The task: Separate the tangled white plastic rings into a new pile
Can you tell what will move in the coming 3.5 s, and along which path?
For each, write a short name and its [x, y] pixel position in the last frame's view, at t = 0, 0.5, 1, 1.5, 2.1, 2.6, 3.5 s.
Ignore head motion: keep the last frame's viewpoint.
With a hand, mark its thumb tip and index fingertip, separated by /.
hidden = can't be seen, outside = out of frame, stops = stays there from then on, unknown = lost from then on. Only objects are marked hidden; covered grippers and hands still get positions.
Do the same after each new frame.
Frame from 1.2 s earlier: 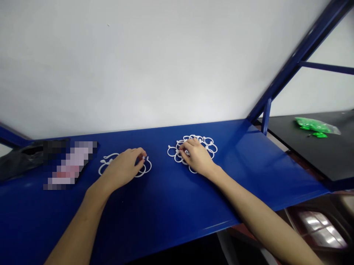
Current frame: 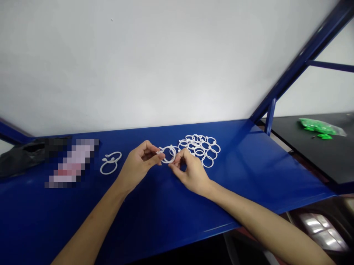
white plastic ring: [168, 155] [167, 154] [142, 155] [142, 155] [142, 155] [146, 154] [151, 154]
white plastic ring: [173, 155] [174, 154] [174, 150] [171, 155] [169, 162] [182, 156] [185, 171]
left hand: [165, 155]/[155, 154] [164, 151]/[159, 152] [140, 148]/[135, 147] [168, 154]/[168, 151] [168, 154]/[165, 150] [166, 151]/[164, 142] [150, 149]/[152, 146]
right hand: [170, 165]/[176, 164] [175, 159]/[174, 148] [179, 153]/[177, 142] [175, 157]/[179, 154] [173, 162]/[169, 163] [185, 148]/[178, 148] [185, 155]/[182, 154]

